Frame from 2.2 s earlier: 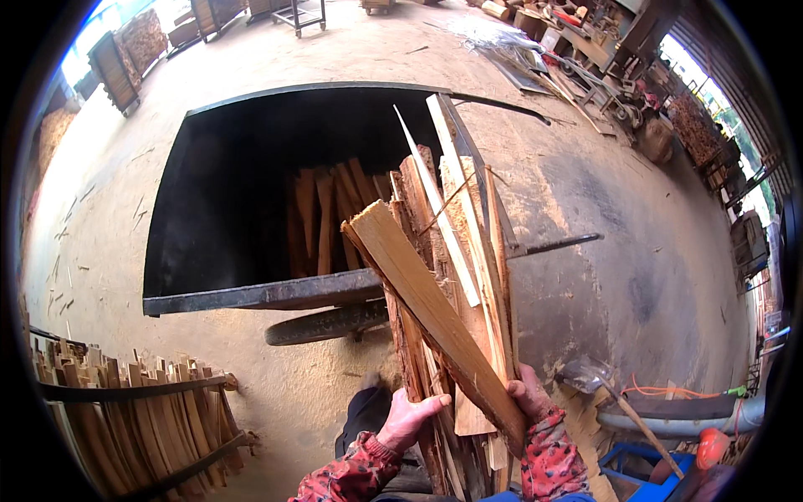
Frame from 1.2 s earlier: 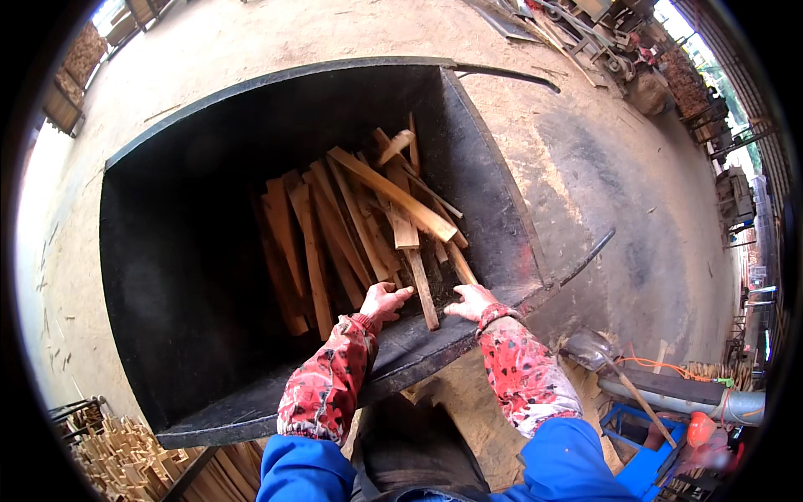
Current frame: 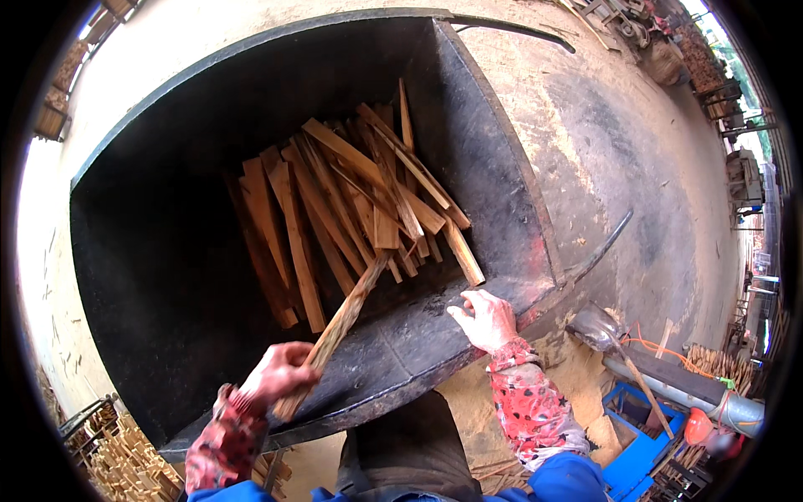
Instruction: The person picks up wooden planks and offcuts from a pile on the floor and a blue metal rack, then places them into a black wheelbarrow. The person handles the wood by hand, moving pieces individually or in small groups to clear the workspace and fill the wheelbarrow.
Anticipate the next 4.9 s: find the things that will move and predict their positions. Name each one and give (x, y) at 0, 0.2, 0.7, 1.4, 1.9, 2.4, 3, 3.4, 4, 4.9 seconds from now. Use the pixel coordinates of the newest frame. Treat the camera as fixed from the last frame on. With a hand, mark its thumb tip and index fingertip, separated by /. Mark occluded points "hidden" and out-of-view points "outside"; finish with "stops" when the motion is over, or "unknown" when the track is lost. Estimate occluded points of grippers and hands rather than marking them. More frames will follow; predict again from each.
narrow rough bark-edged stick: (333, 334) (317, 337) (334, 201) stops
wide pale plank: (385, 213) (385, 213) (385, 213) (402, 205) (375, 298) (466, 315) (576, 255) (562, 255) (564, 262) (556, 255)
long slim wooden stick: (458, 245) (458, 245) (458, 245) (458, 245) (458, 245) (458, 245) (458, 245) (458, 245) (449, 221) (458, 199)
left hand: (320, 374)/(319, 357) (270, 416)/(270, 388) (371, 277)/(358, 268) (395, 239)/(382, 236) (340, 355)/(332, 333) (422, 430)/(401, 372) (427, 301)/(418, 284) (453, 234)/(459, 205) (458, 248)/(469, 235) (472, 253)/(491, 238)
right hand: (453, 309)/(465, 297) (453, 310)/(465, 297) (455, 309)/(466, 298) (456, 311)/(467, 295) (450, 307)/(464, 295) (473, 336)/(458, 299) (567, 315)/(590, 286) (554, 312)/(581, 282) stops

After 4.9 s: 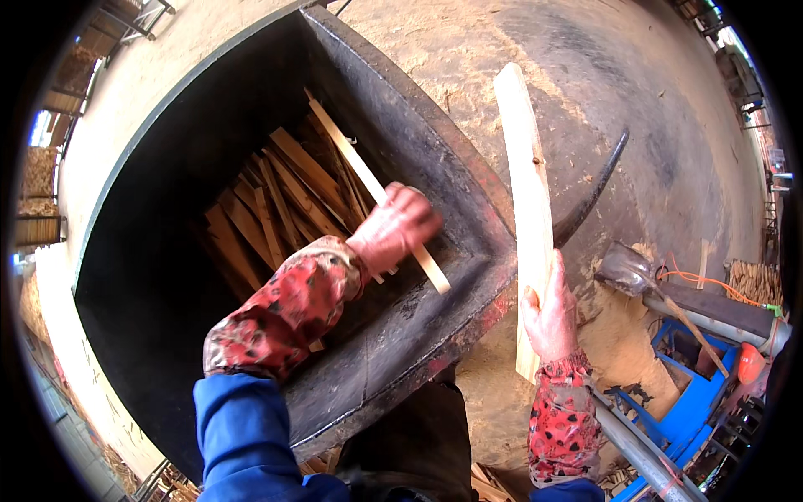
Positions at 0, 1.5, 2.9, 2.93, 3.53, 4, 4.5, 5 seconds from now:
wide pale plank: (531, 216) outside outside outside outside hidden hidden hidden
left hand: (418, 244)/(434, 221) (515, 419)/(506, 418) (568, 469)/(566, 468) (572, 468)/(570, 467) (606, 487)/(606, 483) outside outside unknown
right hand: (534, 293)/(561, 249) (503, 467)/(505, 446) (522, 498)/(516, 494) (524, 498)/(517, 494) (530, 488)/(522, 485) (512, 484)/(506, 480) (488, 454)/(486, 448) (473, 441)/(472, 433)

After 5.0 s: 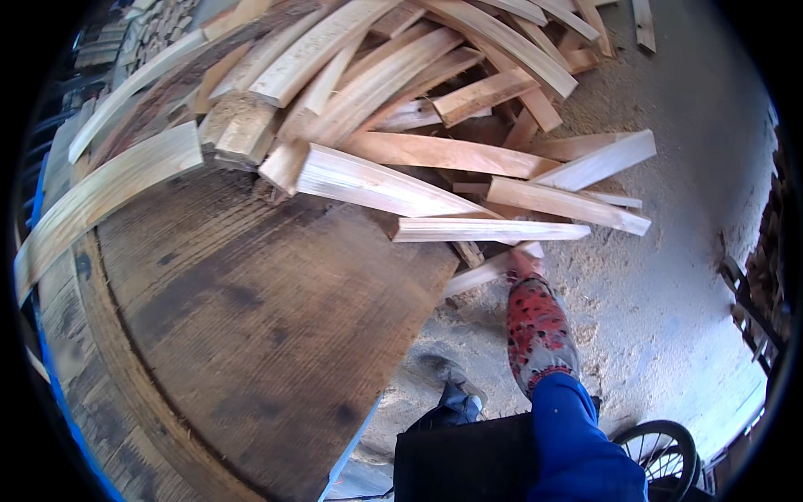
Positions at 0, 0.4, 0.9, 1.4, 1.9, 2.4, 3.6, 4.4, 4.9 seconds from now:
narrow pale slat: (489, 269) (552, 261) (551, 383) stops
reddish bark slab: (182, 90) (182, 90) (182, 90) (169, 108) (181, 98) hidden (137, 463) (148, 498) outside
brown bark-edged slab: hidden hidden hidden hidden hidden (71, 324) (55, 320) (136, 469) outside
right hand: (515, 249)/(517, 257) (613, 217)/(621, 221) (499, 161)/(507, 140) (214, 111)/(187, 82) (218, 75)/(203, 55) unknown

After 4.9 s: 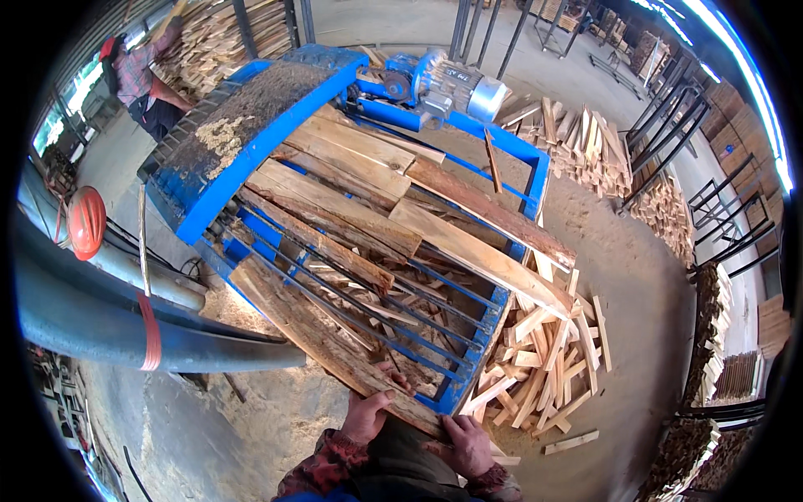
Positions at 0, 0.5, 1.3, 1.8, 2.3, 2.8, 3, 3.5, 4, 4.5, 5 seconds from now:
reddish bark slab: (333, 355) (291, 285) (297, 275) (292, 275) (308, 321) (322, 330) (334, 329) (322, 329) (319, 322) (308, 324) (293, 321)
brown bark-edged slab: (333, 341) (312, 307) (310, 279) (310, 286) (327, 346) (329, 348) (332, 347) (324, 348) (324, 348) (322, 345) (318, 333)
thin pale edging strip: (389, 138) (389, 138) (382, 130) (407, 142) (335, 339) (332, 342) (334, 336) (330, 342) (332, 345) (331, 341) (333, 334)
smooth tan plank: (483, 259) (483, 259) (483, 259) (483, 259) (483, 259) (483, 259) (483, 259) (464, 258) (632, 272) (619, 320) (619, 320)
left hand: (388, 394)/(387, 365) (344, 349)/(348, 323) (352, 351)/(361, 325) (350, 346)/(358, 324) (323, 349)/(351, 328) (324, 350)/(341, 329) (328, 338)/(339, 321) (332, 344)/(338, 331) (336, 344)/(343, 330) (337, 344)/(344, 331) (344, 347)/(349, 332)
right hand: (426, 443)/(445, 419) (483, 207)/(494, 201) (454, 133)/(457, 141) (527, 220)/(524, 222) (429, 388)/(431, 388) (417, 384)/(421, 374) (428, 352)/(430, 345) (513, 298)/(529, 270) (577, 296)/(585, 291) (421, 281)/(430, 266) (396, 265)/(411, 253)

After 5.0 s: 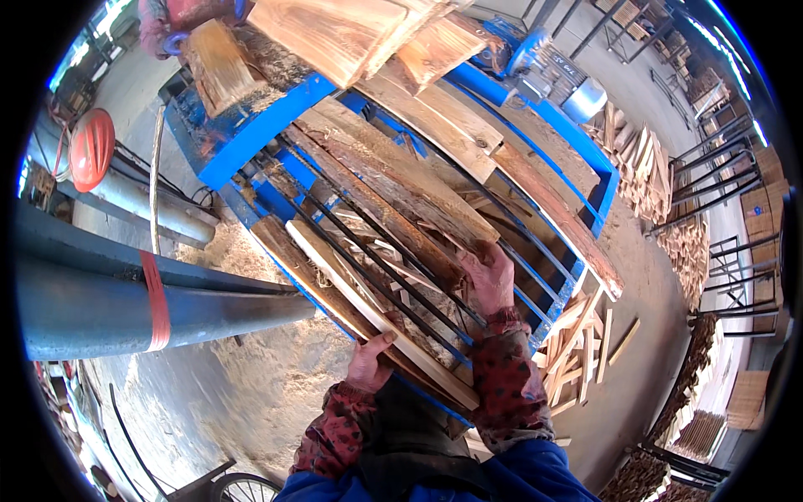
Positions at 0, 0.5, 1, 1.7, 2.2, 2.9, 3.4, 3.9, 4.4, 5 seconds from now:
reddish bark slab: (351, 316) (354, 317) (351, 319) (351, 318) (351, 318) (353, 324) (362, 357) (370, 368) (371, 369) (330, 380)
brown bark-edged slab: (358, 311) (360, 311) (356, 312) (357, 312) (357, 312) (360, 319) (369, 352) (378, 363) (379, 363) (338, 374)
thin pale edging strip: (374, 314) (376, 315) (372, 312) (373, 308) (375, 315) (378, 318) (384, 351) (391, 365) (392, 365) (355, 378)
tapered rough bark strip: (395, 195) (392, 169) (359, 226) (369, 212) (378, 212) (622, 286) (498, 333) (495, 318) (538, 362) (365, 373)
tan slab with bark underside: (408, 172) (408, 172) (408, 172) (406, 164) (406, 167) hidden (607, 294) (524, 312) (560, 360) (377, 365)
left hand: (389, 335)/(393, 316) (396, 337)/(396, 316) (394, 338)/(393, 317) (394, 336)/(394, 317) (397, 339)/(394, 320) (389, 338)/(393, 321) (393, 374)/(400, 359) (401, 382)/(405, 366) (402, 385)/(407, 369) (396, 425)/(387, 394)
right hand: (463, 255)/(476, 242) (448, 225)/(469, 212) (440, 278)/(443, 253) (460, 262)/(465, 249) (480, 265)/(477, 253) (776, 265)/(779, 245) (558, 404)/(564, 407) (530, 408)/(548, 380) (553, 458)/(563, 433) (436, 471)/(455, 432)

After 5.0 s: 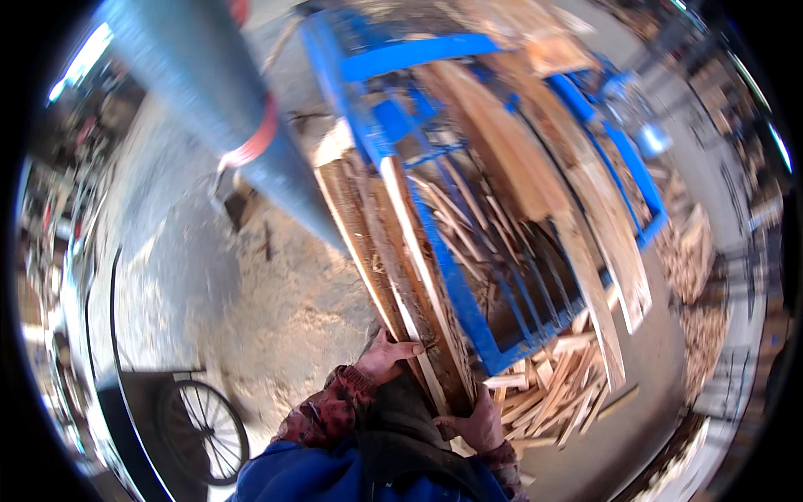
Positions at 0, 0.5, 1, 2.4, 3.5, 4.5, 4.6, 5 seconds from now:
reddish bark slab: (374, 282) (301, 360) (167, 429) hidden hidden hidden hidden hidden
brown bark-edged slab: (385, 279) (304, 356) (165, 424) hidden hidden hidden hidden hidden
thin pale edging strip: (399, 289) (309, 354) (163, 420) hidden hidden hidden hidden hidden
tapered rough bark strip: (414, 282) (315, 349) (160, 413) hidden hidden hidden hidden hidden
tan slab with bark underside: (430, 276) (318, 343) (165, 394) hidden hidden hidden hidden hidden
long dark bark strip: hidden hidden hidden (534, 111) (534, 111) (649, 320) (656, 337) (691, 417)
left hand: (420, 349)/(420, 319) (319, 371)/(334, 362) (167, 425)/(173, 414) (243, 330)/(244, 331) (371, 307)/(371, 306) (419, 344)/(417, 340) (421, 345)/(419, 342) (439, 364)/(443, 357)
right hand: (436, 418)/(470, 382) (349, 435)/(361, 400) (206, 452)/(200, 420) (346, 370)/(354, 370) (625, 343)/(630, 349) (655, 397)/(651, 397) (659, 406)/(657, 406) outside/(679, 500)

